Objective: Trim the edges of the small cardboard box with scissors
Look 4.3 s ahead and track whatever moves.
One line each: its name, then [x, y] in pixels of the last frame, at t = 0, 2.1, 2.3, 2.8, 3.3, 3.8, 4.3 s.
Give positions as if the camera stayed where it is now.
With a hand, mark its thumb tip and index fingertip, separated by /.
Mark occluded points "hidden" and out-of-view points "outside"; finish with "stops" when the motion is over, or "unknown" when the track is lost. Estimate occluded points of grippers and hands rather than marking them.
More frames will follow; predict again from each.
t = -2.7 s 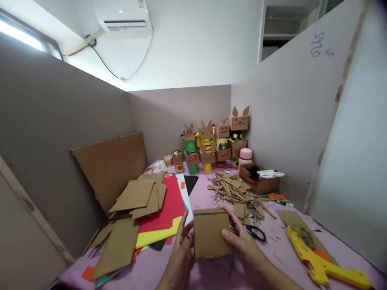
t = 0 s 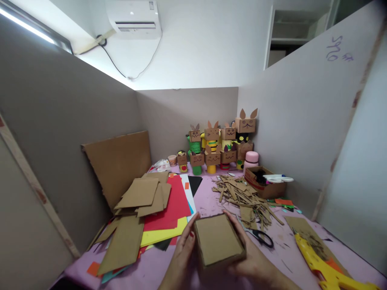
small brown cardboard box: [218, 246] [218, 260] [224, 253] [216, 239] [204, 246] [185, 258] [204, 233]
left hand: [192, 232]/[197, 216] [196, 226]/[203, 223] [190, 220]/[199, 218] [205, 243]/[195, 222] [191, 243]/[206, 238] [178, 256]/[192, 242] [192, 240]/[190, 219]
right hand: [233, 276]/[220, 212] [234, 237]/[226, 217] [236, 229]/[227, 216] [249, 221]/[231, 217] [240, 241]/[221, 218] [229, 247]/[213, 230] [240, 230]/[225, 215]

